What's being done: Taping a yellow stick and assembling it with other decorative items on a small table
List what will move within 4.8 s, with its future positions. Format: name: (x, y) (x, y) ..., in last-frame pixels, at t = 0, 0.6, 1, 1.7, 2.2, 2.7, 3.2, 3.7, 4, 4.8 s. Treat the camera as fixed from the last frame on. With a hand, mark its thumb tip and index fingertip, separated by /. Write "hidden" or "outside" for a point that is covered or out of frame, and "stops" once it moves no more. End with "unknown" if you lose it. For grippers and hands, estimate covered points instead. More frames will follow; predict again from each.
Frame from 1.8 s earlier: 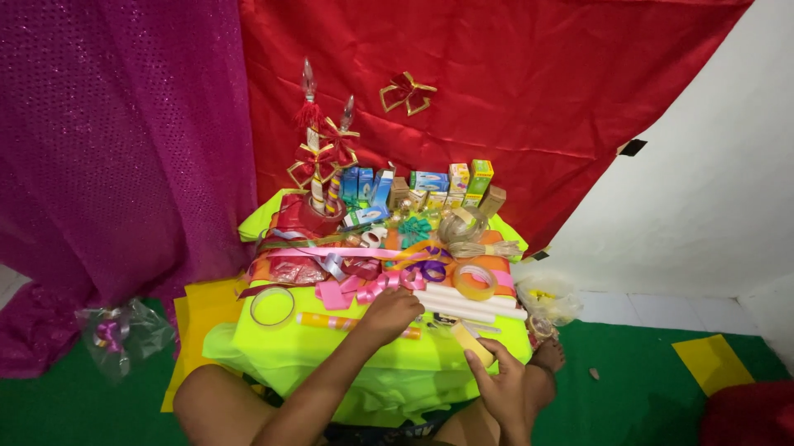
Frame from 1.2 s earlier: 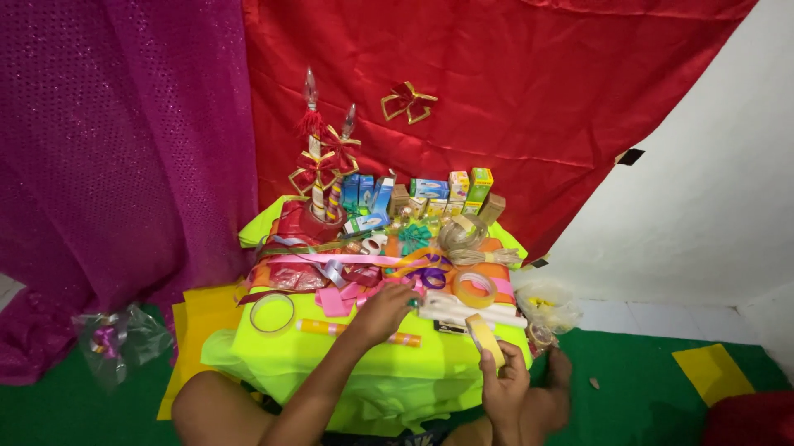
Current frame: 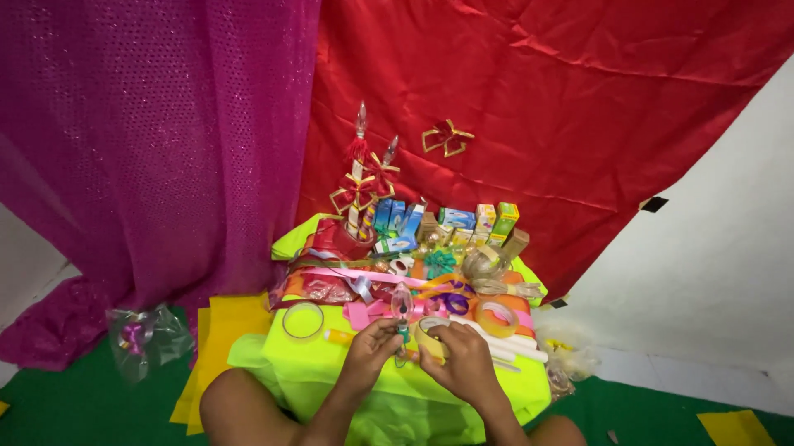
yellow masking tape roll: (432, 337) (428, 338) (430, 340) (431, 342) (429, 343) (429, 345) (432, 347) (436, 358) (445, 359) (450, 367)
clear candle-shaped light bulb: (402, 310) (401, 312) (403, 314) (404, 317) (404, 318) (406, 318) (408, 318) (409, 315) (403, 321) (414, 334)
left hand: (402, 339)/(403, 322) (399, 338)/(402, 323) (401, 340)/(403, 330) (403, 342)/(407, 328) (404, 345)/(404, 334) (406, 345)/(401, 335) (408, 345)/(395, 337) (409, 343)/(393, 335) (408, 350)/(409, 329) (417, 365)/(416, 346)
right hand: (423, 347)/(429, 335) (417, 349)/(423, 337) (418, 351)/(424, 337) (418, 354)/(421, 342) (416, 357)/(418, 343) (415, 360)/(422, 347) (418, 364)/(425, 354) (423, 380)/(427, 365) (437, 384)/(441, 371) (444, 394)/(446, 380)

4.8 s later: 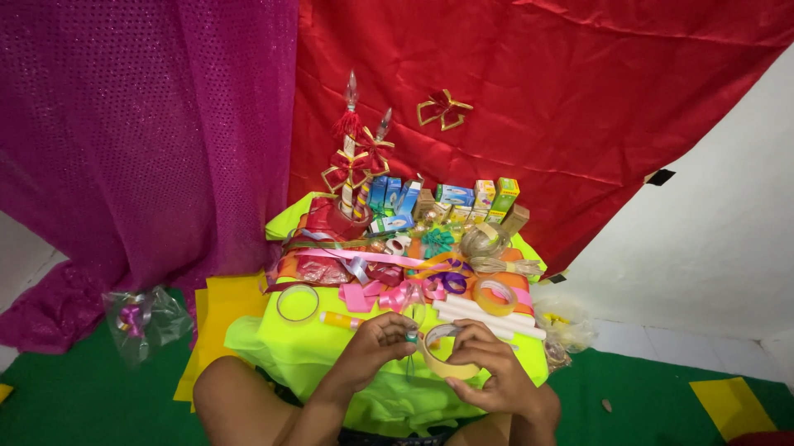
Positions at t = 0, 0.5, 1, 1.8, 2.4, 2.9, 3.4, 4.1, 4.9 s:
yellow masking tape roll: (450, 352) (451, 356) (463, 357) (467, 358) (464, 363) (464, 365) (464, 363) (463, 367) (469, 371)
clear candle-shaped light bulb: (413, 316) (415, 316) (419, 322) (423, 325) (428, 321) (430, 322) (428, 326) (426, 329) (421, 333)
left hand: (416, 347)/(415, 329) (419, 350)/(414, 334) (424, 357)/(425, 340) (422, 350)/(428, 337) (427, 349)/(430, 331) (432, 353)/(431, 333) (434, 355)/(436, 328) (432, 366)/(426, 340) (428, 370)/(424, 324)
right hand: (444, 380)/(446, 365) (444, 386)/(447, 372) (468, 385)/(467, 372) (465, 387)/(465, 372) (457, 393)/(461, 383) (459, 396)/(462, 386) (456, 393)/(459, 382) (459, 399)/(459, 382) (468, 400)/(468, 383)

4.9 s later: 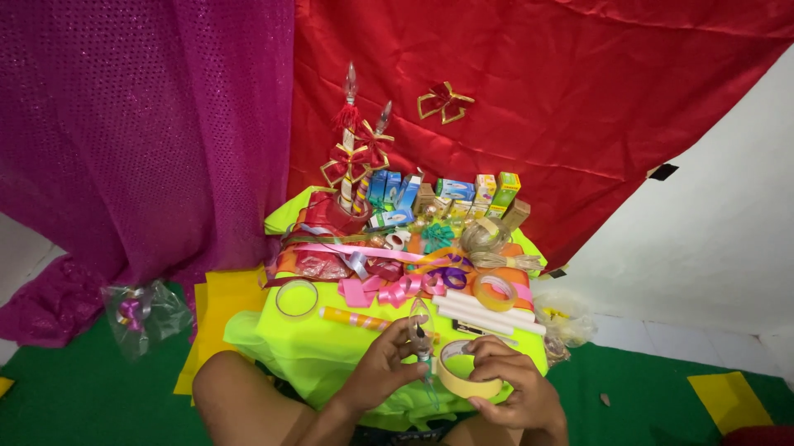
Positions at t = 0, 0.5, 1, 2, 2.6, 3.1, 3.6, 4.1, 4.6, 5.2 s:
yellow masking tape roll: (469, 369) (469, 367) (465, 369) (468, 383) (472, 389) (477, 380) (478, 368) (472, 368) (472, 376) (475, 383)
clear candle-shaped light bulb: (421, 330) (419, 330) (423, 330) (426, 330) (430, 337) (440, 333) (436, 327) (428, 327) (431, 325) (436, 327)
left hand: (428, 367)/(423, 321) (425, 359)/(421, 320) (430, 359)/(425, 321) (432, 359)/(429, 320) (437, 376)/(438, 334) (446, 377)/(435, 338) (437, 362)/(429, 357) stops
right hand: (467, 398)/(468, 380) (464, 395)/(466, 379) (456, 399)/(459, 385) (460, 416)/(466, 407) (471, 426)/(475, 417) (488, 415)/(483, 399) (489, 395)/(484, 382) (477, 398)/(475, 386) (478, 409)/(476, 395) (479, 418)/(477, 408)

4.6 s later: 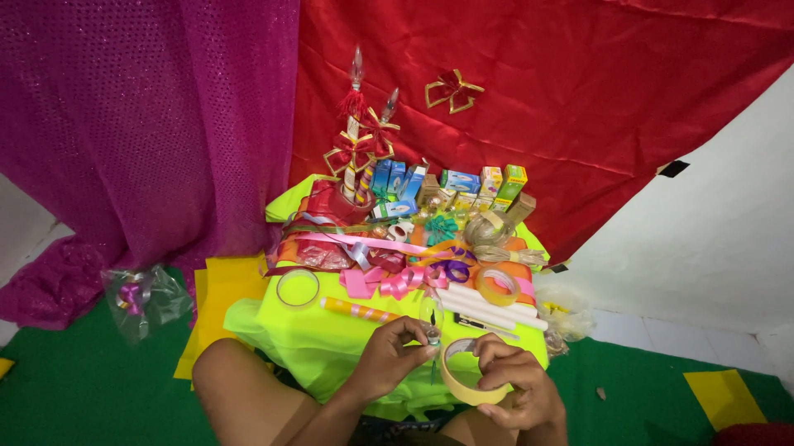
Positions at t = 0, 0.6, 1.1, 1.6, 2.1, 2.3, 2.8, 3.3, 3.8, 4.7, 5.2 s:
yellow masking tape roll: (474, 372) (477, 380) (480, 394) (481, 382) (471, 364) (472, 369) (462, 372) (462, 383) (482, 401) (485, 389) (478, 391)
clear candle-shaped light bulb: (433, 318) (438, 321) (440, 334) (442, 334) (436, 315) (434, 319) (431, 315) (434, 316) (446, 329) (430, 328) (435, 325)
left hand: (434, 349)/(423, 345) (438, 352)/(426, 347) (442, 368)/(422, 354) (445, 371)/(424, 361) (433, 352)/(428, 347) (432, 351)/(418, 343) (428, 345)/(401, 336) (431, 346)/(402, 337) (437, 369)/(420, 344) (434, 357)/(416, 349) (436, 356)/(420, 347)
right hand: (479, 406)/(478, 391) (481, 414)/(479, 404) (487, 430)/(481, 422) (509, 410)/(500, 395) (490, 389)/(489, 379) (481, 399)/(482, 388) (469, 404)/(472, 398) (467, 416)/(469, 409) (503, 426)/(505, 425) (506, 414)/(501, 410) (493, 424)/(495, 414)

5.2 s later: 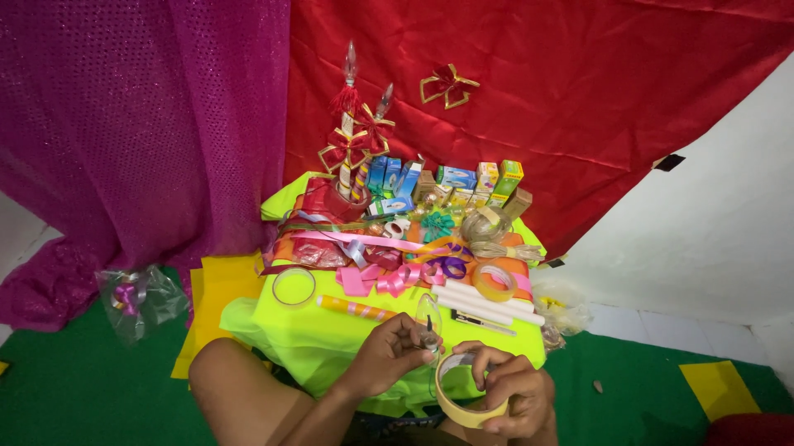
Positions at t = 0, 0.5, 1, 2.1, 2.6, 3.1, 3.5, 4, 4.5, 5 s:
yellow masking tape roll: (471, 389) (466, 389) (466, 388) (475, 350) (470, 362) (465, 372) (470, 362) (471, 358) (468, 364) (470, 371)
left hand: (431, 355)/(415, 345) (434, 354)/(414, 345) (435, 357)/(422, 356) (422, 342)/(413, 324) (427, 346)/(413, 326) (431, 355)/(424, 325) (434, 349)/(418, 348) (430, 349)/(412, 339) (427, 346)/(403, 338) (436, 349)/(422, 324)
right hand: (487, 422)/(489, 412) (480, 421)/(483, 414) (481, 414)/(484, 408) (486, 362)/(493, 353) (472, 386)/(483, 371) (466, 402)/(478, 386) (484, 383)/(486, 372) (484, 377)/(489, 368) (473, 385)/(484, 377) (481, 393)/(489, 383)

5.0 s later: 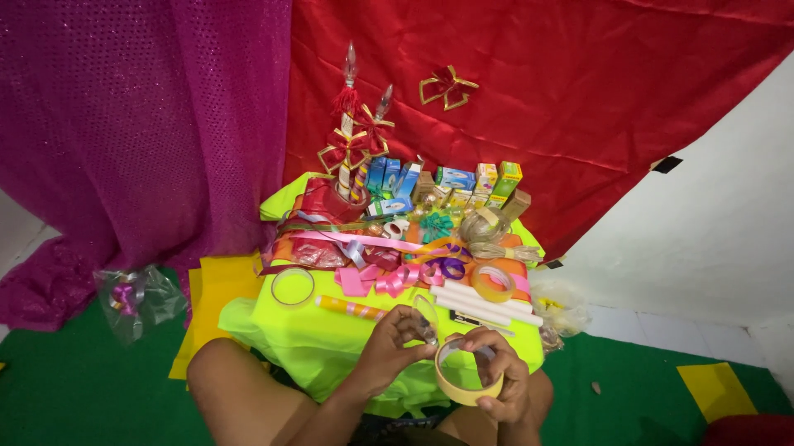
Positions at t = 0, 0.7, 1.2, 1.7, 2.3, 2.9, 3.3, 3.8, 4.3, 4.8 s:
yellow masking tape roll: (469, 372) (483, 381) (474, 388) (467, 369) (459, 347) (451, 341) (451, 343) (452, 359) (460, 378) (461, 385)
clear candle-shaped light bulb: (426, 321) (430, 323) (436, 328) (430, 324) (423, 308) (412, 312) (411, 312) (412, 315) (417, 321) (420, 325)
left hand: (435, 349)/(422, 325) (433, 354)/(435, 326) (439, 361)/(432, 336) (433, 357)/(424, 332) (419, 340)/(410, 335) (414, 338)/(418, 317) (413, 340)/(413, 318) (418, 339)/(415, 319) (422, 349)/(416, 326) (425, 355)/(415, 333)
right hand: (481, 393)/(488, 383) (502, 405)/(511, 392) (492, 413)/(503, 399) (496, 377)/(486, 366) (489, 350)/(479, 354) (458, 351)/(471, 344) (454, 353)/(468, 343) (454, 381)/(473, 365) (469, 408)/(484, 384) (474, 414)/(484, 388)

